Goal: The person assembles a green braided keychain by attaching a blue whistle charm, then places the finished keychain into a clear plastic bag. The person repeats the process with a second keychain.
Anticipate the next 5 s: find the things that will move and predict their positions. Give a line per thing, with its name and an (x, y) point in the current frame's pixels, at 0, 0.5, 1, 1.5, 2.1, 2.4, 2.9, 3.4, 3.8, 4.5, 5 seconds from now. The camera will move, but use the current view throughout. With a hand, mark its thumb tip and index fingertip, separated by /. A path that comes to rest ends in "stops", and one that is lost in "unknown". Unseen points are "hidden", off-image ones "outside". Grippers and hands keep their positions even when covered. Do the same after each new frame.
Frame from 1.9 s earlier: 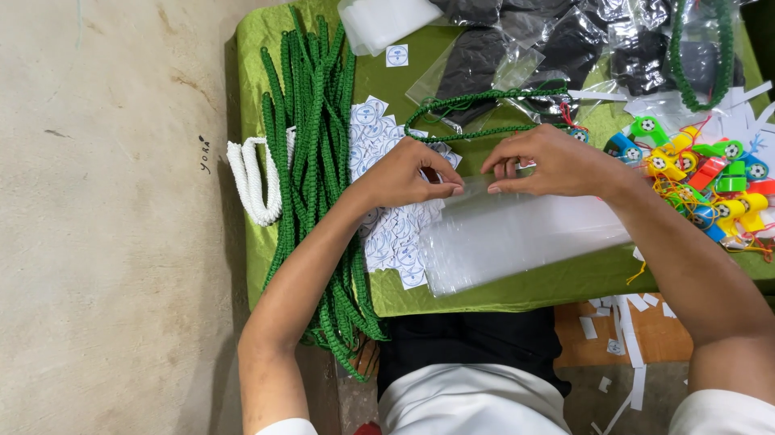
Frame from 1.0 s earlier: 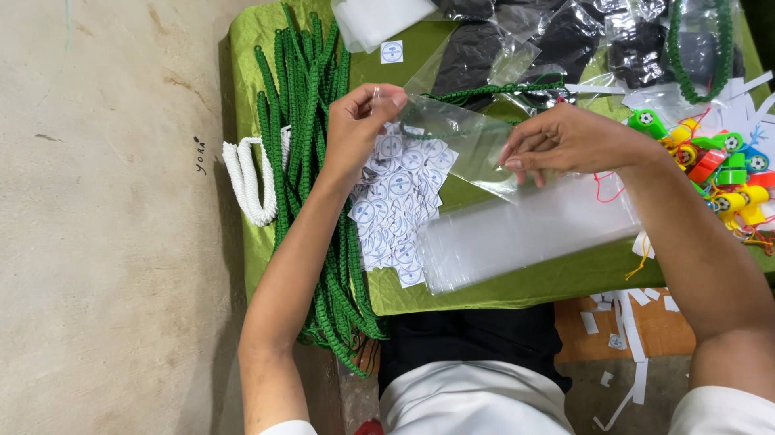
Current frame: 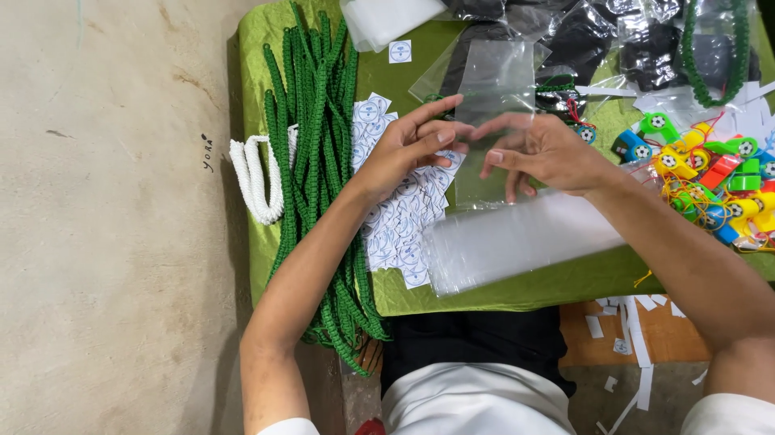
clear plastic bag: (495, 127) (460, 162) (456, 195) (438, 228) (437, 234) (434, 229) (432, 228) (431, 228) (436, 238) stops
green braided keychain with blue whistle: (494, 106) (494, 106) (494, 106) (494, 106) (505, 109) (523, 79) (522, 87) (519, 90) (507, 119) (479, 137) (465, 150)
left hand: (455, 135)/(462, 100) (450, 133)/(455, 86) (455, 139)/(464, 101) (458, 143)/(465, 132) (461, 147)/(467, 138) (461, 149)/(455, 133) (461, 150)/(452, 134) (462, 154)/(451, 142) (470, 157)/(457, 157) (466, 165)/(478, 148) (466, 163)/(475, 140)
right hand: (493, 158)/(473, 139) (484, 227)/(459, 209) (479, 181)/(470, 181) (494, 137)/(491, 99) (517, 110)/(507, 98) (550, 76)/(533, 63) (555, 75)/(537, 63) (549, 77)/(529, 68) (514, 111)/(488, 117) (522, 100)/(527, 63) (529, 120)/(500, 95)

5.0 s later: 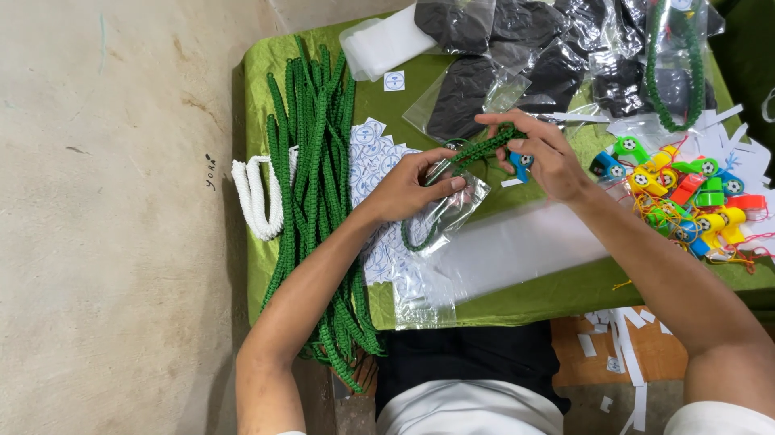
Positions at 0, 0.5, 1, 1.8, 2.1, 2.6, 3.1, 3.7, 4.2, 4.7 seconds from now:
clear plastic bag: (429, 251) (428, 253) (427, 266) (426, 269) (428, 267) (430, 262) (444, 192) (440, 100) (442, 108) (452, 110)
green braided keychain with blue whistle: (455, 166) (452, 166) (448, 193) (439, 218) (433, 240) (429, 261) (435, 204) (423, 111) (426, 119) (435, 127)
left hand: (457, 181)/(465, 161) (462, 184)/(465, 135) (465, 211)/(462, 125) (463, 207)/(460, 132) (463, 201)/(457, 125) (459, 175)/(458, 117) (445, 200)/(465, 125) (458, 176)/(462, 169) (459, 180)/(444, 185) (462, 182)/(441, 186)
right hand: (513, 142)/(486, 120) (505, 128)/(509, 105) (472, 162)/(497, 142) (468, 170)/(485, 166) (475, 167)/(470, 187) (469, 187)/(470, 193) (453, 116)/(453, 121) (520, 17)/outside (437, 46)/(425, 33) outside

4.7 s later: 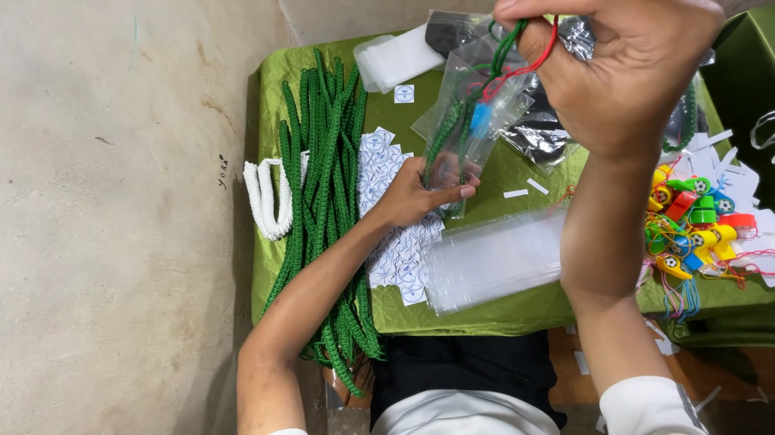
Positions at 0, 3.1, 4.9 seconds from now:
clear plastic bag: (465, 121) (468, 113) (471, 86)
green braided keychain with blue whistle: (460, 127) (461, 122) (462, 104)
left hand: (471, 189)/(451, 192) (473, 193)/(474, 180) (469, 187)/(473, 162)
right hand: outside/(508, 16) (505, 61)/(522, 50) (500, 12)/(500, 30)

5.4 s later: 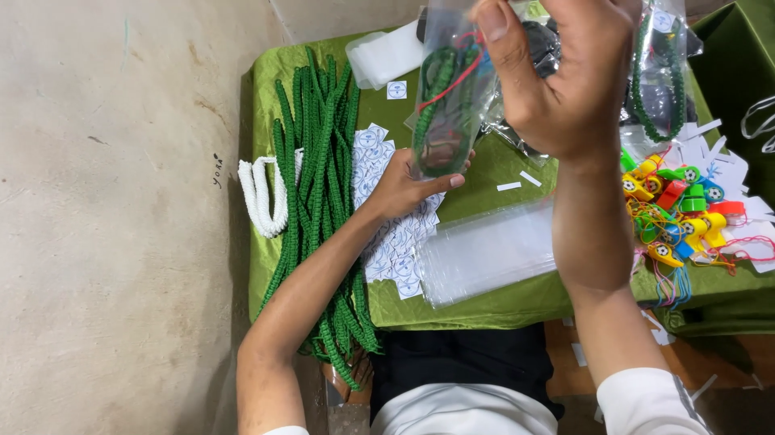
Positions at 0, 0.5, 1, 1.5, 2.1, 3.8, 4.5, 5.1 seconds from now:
clear plastic bag: (454, 79) (458, 76) (490, 94) (486, 94) (502, 101) (488, 93) (481, 92) (432, 70)
green braided keychain with blue whistle: (446, 106) (446, 117) (465, 132) (461, 123) (472, 137) (468, 125) (463, 125) (426, 101)
small white label with blue logo: hidden hidden hidden hidden (387, 134) (522, 32) (468, 132) (441, 180)
left hand: (463, 179)/(470, 156) (462, 179)/(467, 170) (469, 190)/(478, 170) (469, 191)/(479, 174) (468, 197)/(478, 183) (462, 187)/(470, 176) (464, 194)/(472, 170) (453, 169)/(460, 154)
right hand: (480, 11)/(471, 41) (431, 26)/(431, 33) (368, 145)/(367, 125) (376, 150)/(382, 139) (381, 136)/(380, 130) outside/(647, 36) (516, 33)/(538, 34) (446, 131)/(448, 128)

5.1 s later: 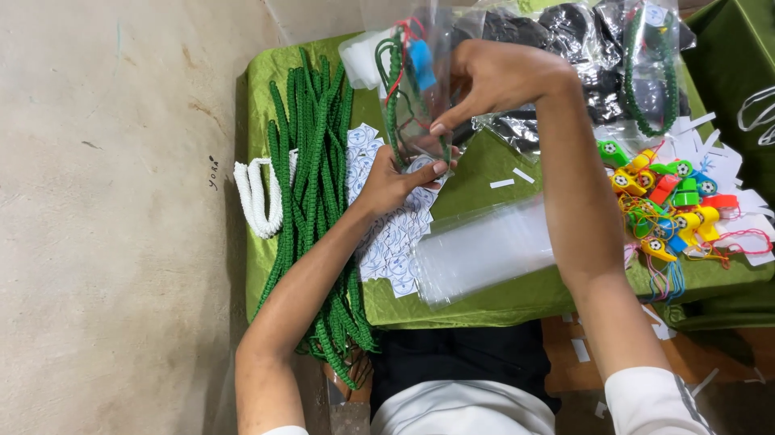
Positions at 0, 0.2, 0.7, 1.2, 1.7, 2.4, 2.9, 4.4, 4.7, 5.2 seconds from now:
clear plastic bag: (418, 66) (412, 61) (566, 46) (603, 57) (607, 62) (600, 74) stops
green braided keychain with blue whistle: (412, 97) (409, 85) (566, 55) (602, 67) (605, 69) (597, 79) stops
small white label with blue logo: (432, 176) (427, 170) (563, 83) (597, 106) (608, 108) (602, 109) stops
green braided cord: hidden hidden hidden hidden hidden hidden (316, 211) (356, 197) stops
left hand: (445, 165)/(452, 150) (444, 161)/(448, 134) (444, 166)/(452, 137) (442, 167)/(451, 143) (442, 167)/(450, 144) (356, 105)/(351, 103) (338, 116)/(315, 131) (410, 69)/(394, 86) (410, 75)/(380, 89) (407, 72)/(400, 76)
right hand: (437, 127)/(439, 124) (432, 119)/(432, 115) (585, 14)/(586, 15) (621, 59)/(624, 57) (615, 63)/(638, 60) (562, 38)/(589, 31) (488, 71)/(495, 51) (398, 52)/(410, 83) (396, 60)/(392, 85) (398, 60)/(404, 79)

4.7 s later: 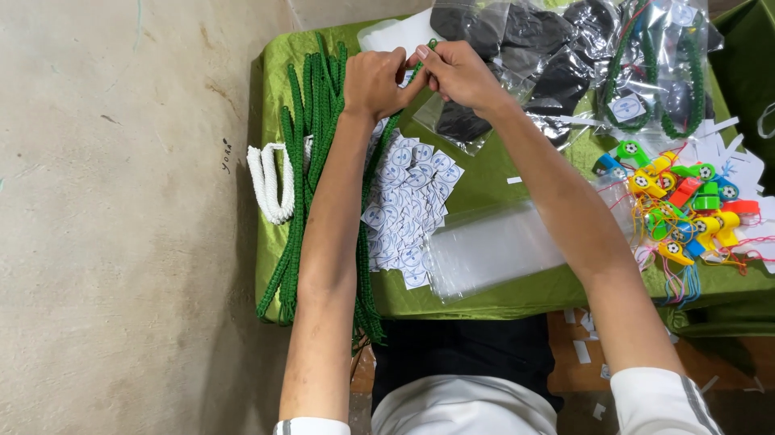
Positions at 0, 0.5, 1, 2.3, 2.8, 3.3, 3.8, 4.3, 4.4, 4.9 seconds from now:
green braided cord: (368, 184) (367, 184) (364, 198) (361, 216) (359, 215) (358, 218) (359, 215) stops
left hand: (429, 65)/(398, 78) (427, 61)/(418, 67) (431, 76)/(431, 91) (432, 93)/(435, 107) (430, 94)/(430, 102) (432, 94)/(440, 96) (436, 89)/(428, 111) (428, 96)/(435, 104) (429, 96)/(433, 106) (433, 103)/(435, 111)
right hand: (416, 49)/(411, 75) (418, 49)/(423, 69) (431, 65)/(429, 66) (440, 87)/(435, 81) (443, 88)/(438, 80) (442, 91)/(441, 84) (437, 91)/(439, 87) (439, 78)/(436, 86) stops

